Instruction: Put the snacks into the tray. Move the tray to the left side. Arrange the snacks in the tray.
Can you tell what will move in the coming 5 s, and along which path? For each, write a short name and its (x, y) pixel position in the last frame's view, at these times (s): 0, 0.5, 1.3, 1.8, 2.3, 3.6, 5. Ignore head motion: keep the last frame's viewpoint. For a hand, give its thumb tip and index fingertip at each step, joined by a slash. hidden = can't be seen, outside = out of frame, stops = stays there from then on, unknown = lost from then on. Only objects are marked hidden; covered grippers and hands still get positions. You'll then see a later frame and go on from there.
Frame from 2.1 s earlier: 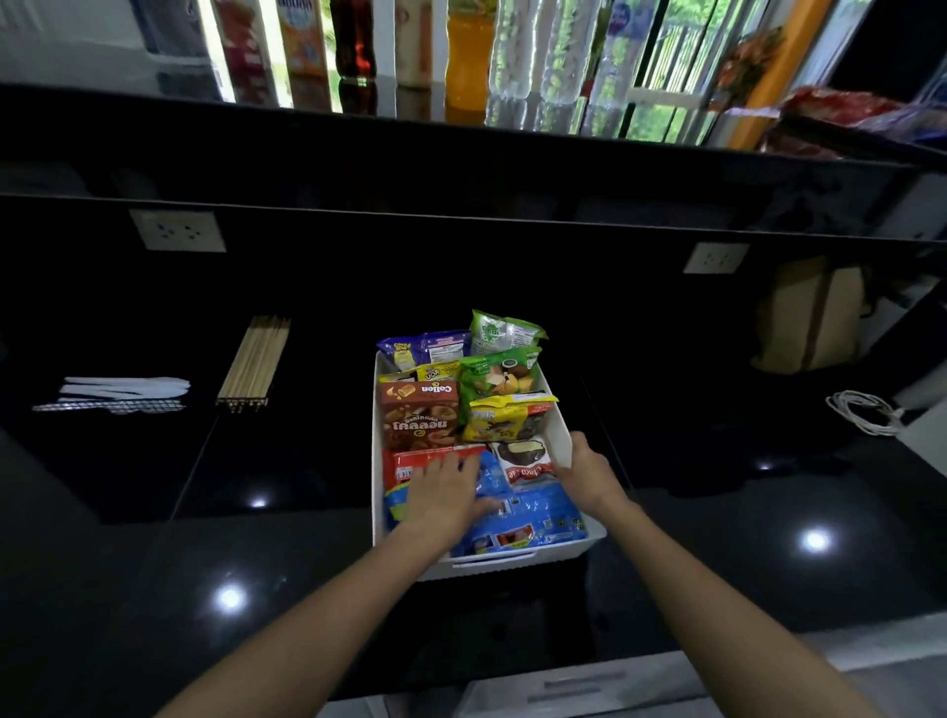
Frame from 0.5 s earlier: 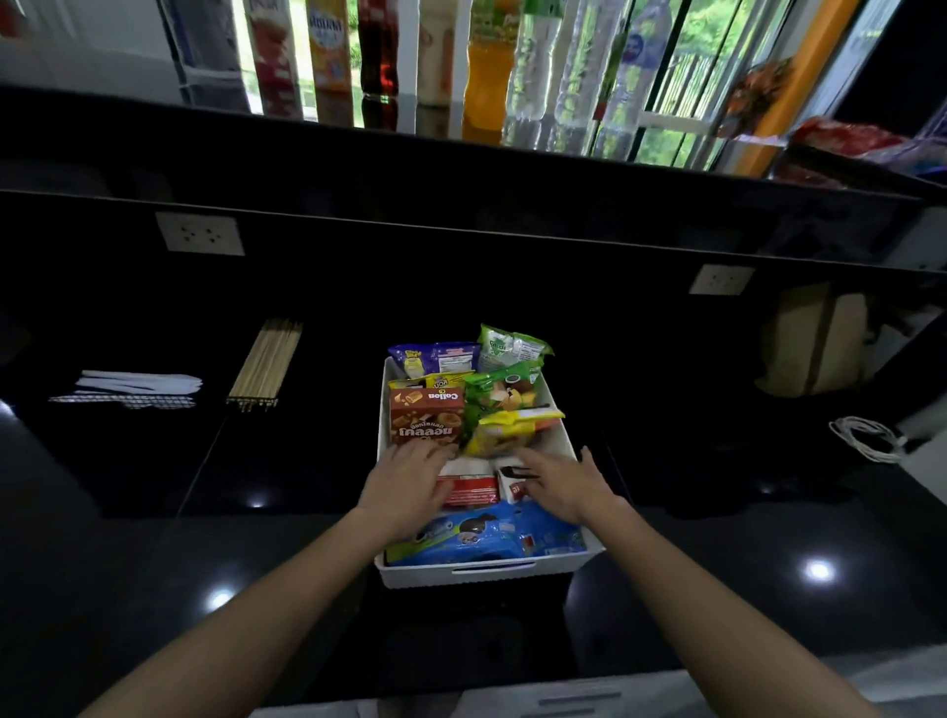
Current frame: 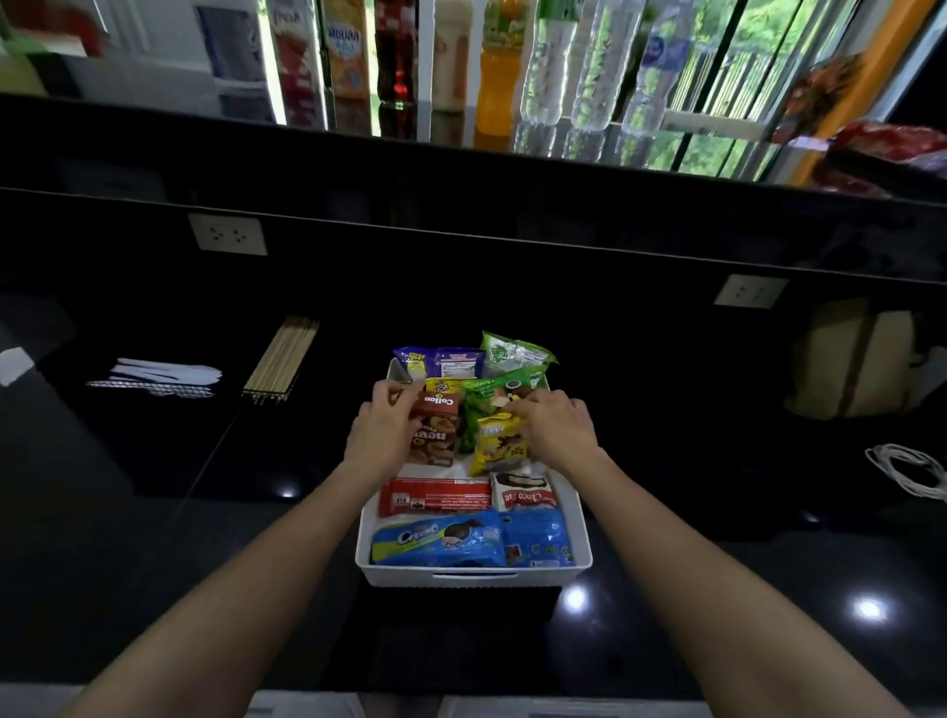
white plastic tray: (473, 477) (473, 477) (440, 493) (109, 489) outside outside outside
brown Collon biscuit box: (429, 426) (424, 438) (379, 465) (379, 465) (379, 465) (379, 465) (2, 3)
yellow cartoon snack bag: (502, 443) (491, 440) outside outside outside outside outside
left hand: (417, 424)/(416, 380) (417, 420)/(420, 388) (361, 502)/(349, 458) outside outside outside outside
right hand: (518, 418)/(508, 394) (503, 420)/(501, 391) (521, 477)/(525, 419) (240, 373)/(234, 325) (52, 14)/(65, 23) outside outside

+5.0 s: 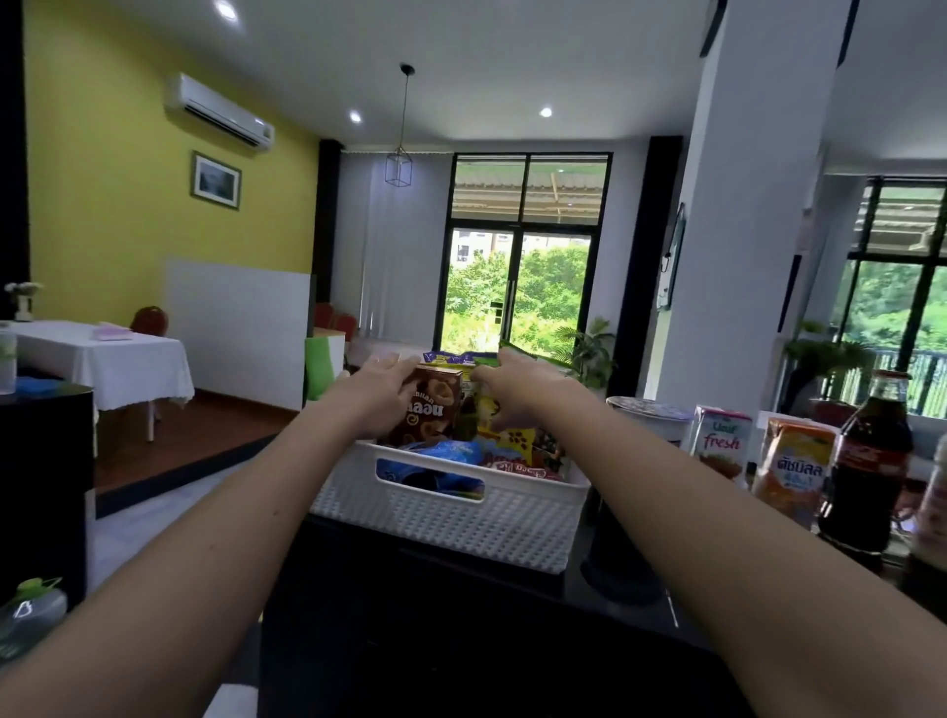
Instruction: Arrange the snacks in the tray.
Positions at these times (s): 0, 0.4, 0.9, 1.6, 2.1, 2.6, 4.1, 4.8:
yellow cartoon snack bag: (507, 429) (510, 445) (513, 352) (521, 426) (535, 399) (544, 394) (497, 407) (497, 407)
dark brown snack packet: (588, 476) (588, 476) (588, 476) (588, 476) (495, 414) (510, 419) (523, 441) (523, 441)
green chip bag: hidden (485, 390) (463, 381) (463, 381) (463, 381) (463, 381) (470, 362) (508, 315)
left hand: (418, 380)/(419, 349) (407, 389)/(423, 362) (421, 391)/(419, 350) (448, 354)/(433, 349) (451, 352)/(442, 352) (438, 362)/(426, 364) (457, 364)/(455, 366) (428, 281)/(428, 282)
right hand: (489, 423)/(475, 374) (502, 430)/(484, 382) (509, 341)/(544, 331) (537, 425)/(543, 419) (549, 383)/(522, 371) (533, 396)/(516, 354) (489, 376)/(487, 359) (589, 313)/(594, 314)

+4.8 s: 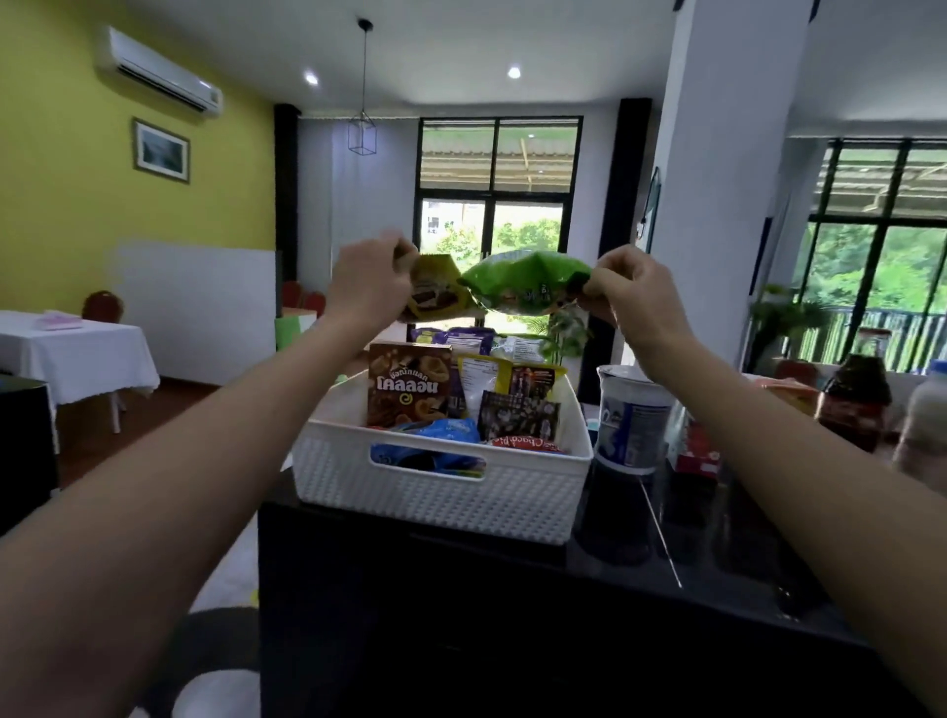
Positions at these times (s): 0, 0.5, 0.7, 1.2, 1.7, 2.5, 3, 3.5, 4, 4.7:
blue Cream-O cookie pack: (429, 441) (429, 441) (429, 441) (429, 441) (429, 441) (429, 441) (429, 441) (429, 441) (429, 441) (443, 420)
green chip bag: (525, 280) (518, 418) (506, 427) (531, 380) (564, 328) (535, 350) (502, 386) (503, 380) (488, 380) (519, 377)
yellow chocolate snack bag: (434, 289) (361, 374) (366, 374) (410, 370) (421, 355) (426, 371) (425, 373) (424, 375) (429, 377) (420, 369)
left hand: (409, 251)/(410, 252) (368, 394)/(348, 388) (388, 414)/(358, 364) (360, 361)/(392, 358) (410, 301)/(392, 301) (423, 413)/(402, 409) (415, 377)/(441, 346) (423, 377)/(431, 361) (392, 387)/(402, 391) (450, 436)/(460, 407)
right hand: (584, 280)/(589, 281) (547, 401)/(555, 380) (496, 448)/(473, 367) (506, 344)/(494, 318) (592, 316)/(601, 286) (576, 327)/(576, 302) (546, 372)/(532, 342) (529, 420)/(485, 380) (484, 389)/(470, 373) (489, 436)/(480, 432)

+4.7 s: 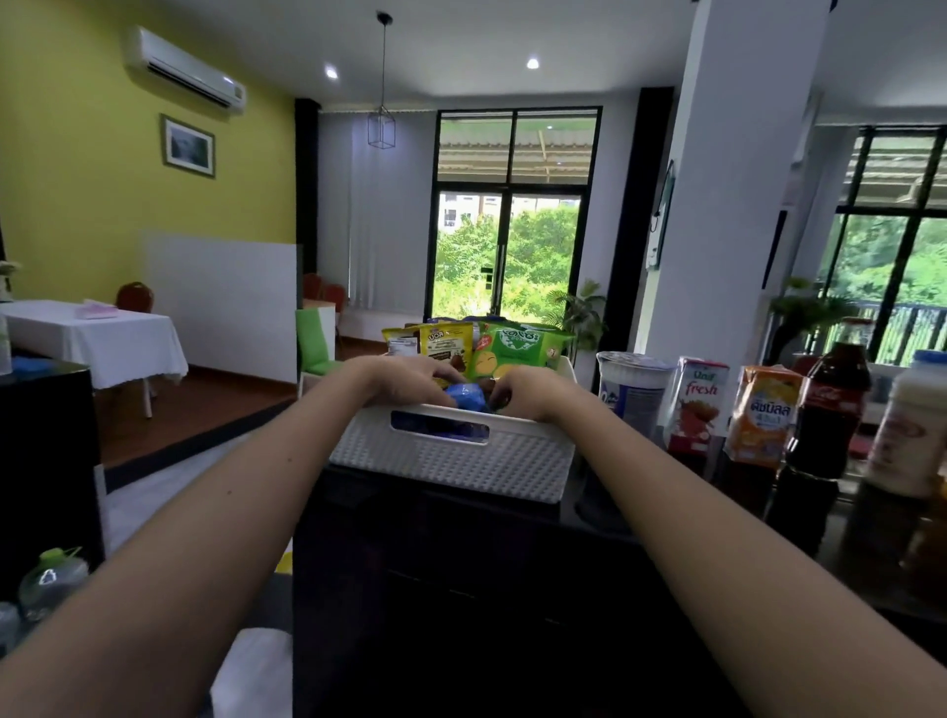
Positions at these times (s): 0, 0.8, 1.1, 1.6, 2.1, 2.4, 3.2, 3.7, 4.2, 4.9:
blue Cream-O cookie pack: (456, 397) (444, 371) (441, 393) (433, 390) stops
green chip bag: (516, 351) (516, 351) (516, 351) (516, 351) (516, 351) (519, 365) (488, 355) (522, 317) (516, 386) (531, 369)
left hand: (462, 410)/(471, 387) (430, 390)/(437, 346) (438, 400)/(414, 395) (412, 402)/(389, 397) (389, 403)/(373, 400) (381, 368)/(383, 377) (417, 368)/(382, 372) (410, 365)/(380, 377) (416, 372)/(393, 380) (417, 370)/(386, 378)
right hand: (496, 411)/(489, 409) (477, 408)/(484, 403) (500, 394)/(491, 404) (528, 389)/(534, 407) (509, 386)/(517, 399) (538, 331)/(556, 310) (512, 300)/(490, 306) (515, 263)/(522, 261) (506, 414)/(496, 333) (460, 370)/(418, 348)

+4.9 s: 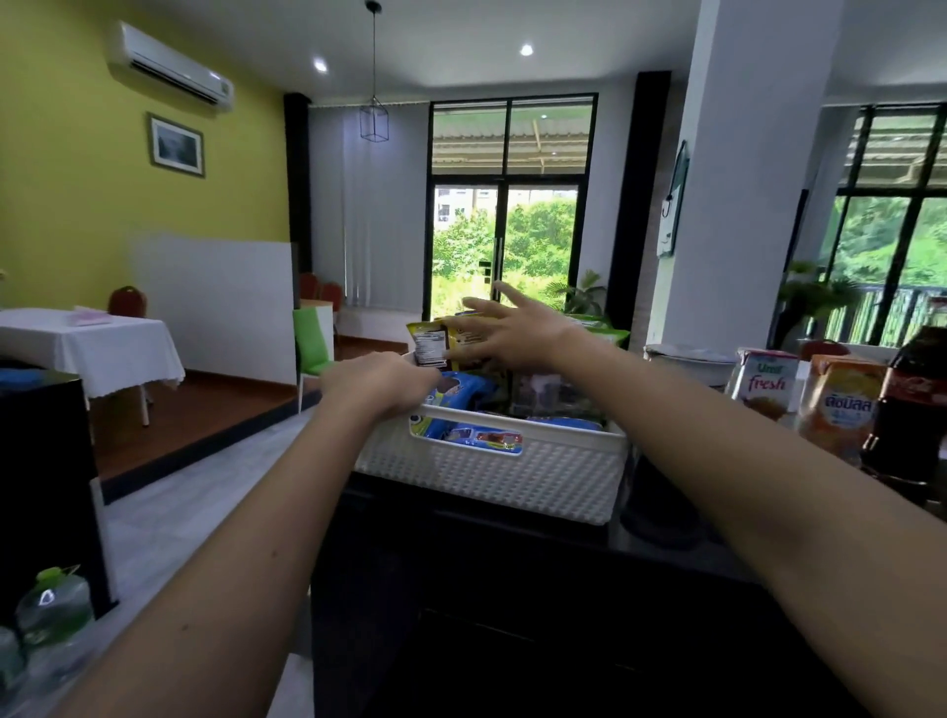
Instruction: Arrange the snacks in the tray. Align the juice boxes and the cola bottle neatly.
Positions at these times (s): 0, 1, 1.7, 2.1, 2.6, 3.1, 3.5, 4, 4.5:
white plastic tray: (485, 441) (489, 429) (461, 419) stops
white and blue noodle cup: (687, 378) (687, 378) (687, 378) (718, 404) (696, 396) (706, 395) (757, 399) (830, 410) (830, 410)
red and white juice box: (764, 391) (764, 391) (764, 391) (796, 410) (761, 404) (750, 403) (753, 403) (775, 406) (762, 406)
left hand: (444, 371)/(405, 381) (438, 335)/(436, 362) (747, 434)/(722, 396) (692, 369)/(692, 334) (670, 363)/(666, 347) (680, 356)/(671, 346) (727, 437)/(703, 388) (765, 378)/(760, 352) (794, 358)/(757, 352)
right hand: (488, 369)/(439, 346) (582, 354)/(557, 309) (881, 444)/(875, 397) (861, 401)/(835, 366) (786, 374)/(761, 325) (806, 363)/(739, 346) (803, 365)/(749, 346) (854, 369)/(819, 358) (846, 363)/(825, 353)

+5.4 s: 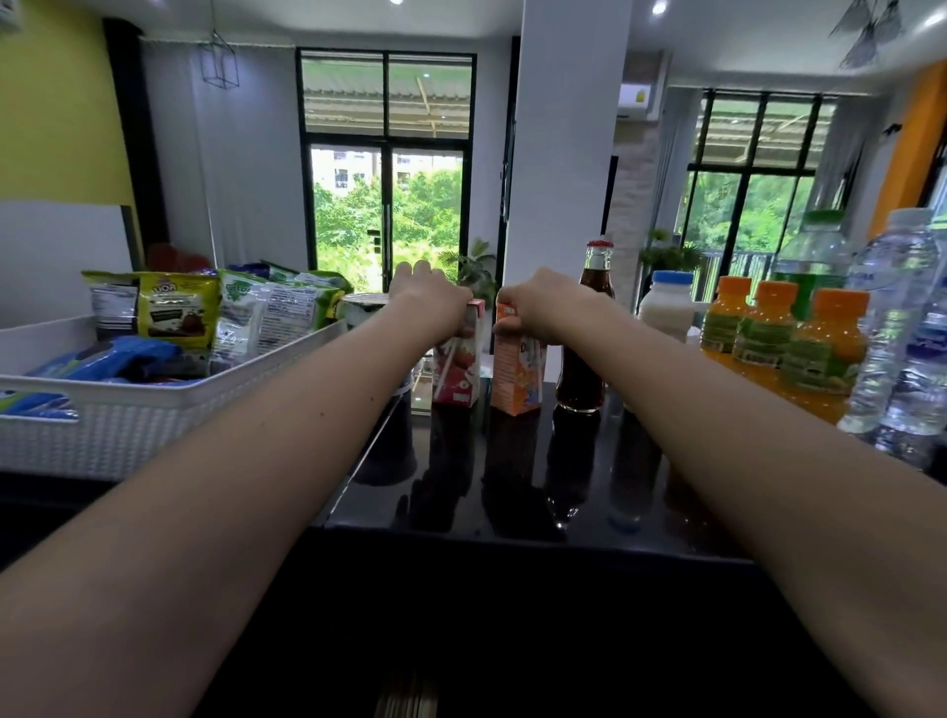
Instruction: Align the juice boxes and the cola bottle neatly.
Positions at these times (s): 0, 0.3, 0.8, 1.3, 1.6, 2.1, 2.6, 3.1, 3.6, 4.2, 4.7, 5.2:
milk bottle with blue cap: (663, 323) (663, 323) (663, 323) (663, 323) (663, 323) (663, 323) (663, 323) (663, 323) (663, 323) (663, 323) (656, 338) (645, 336)
left hand: (454, 323)/(455, 298) (455, 325)/(449, 298) (460, 327)/(452, 290) (514, 435)/(478, 419) stops
right hand: (494, 323)/(511, 306) (519, 348)/(518, 320) (508, 341)/(520, 314) (600, 396)/(608, 402) (556, 384)/(594, 377) (555, 381)/(588, 367) (564, 378)/(596, 356) (551, 384)/(587, 357) (549, 382)/(599, 351) (569, 374)/(601, 362) (623, 379)/(681, 363) (633, 361)/(672, 357)

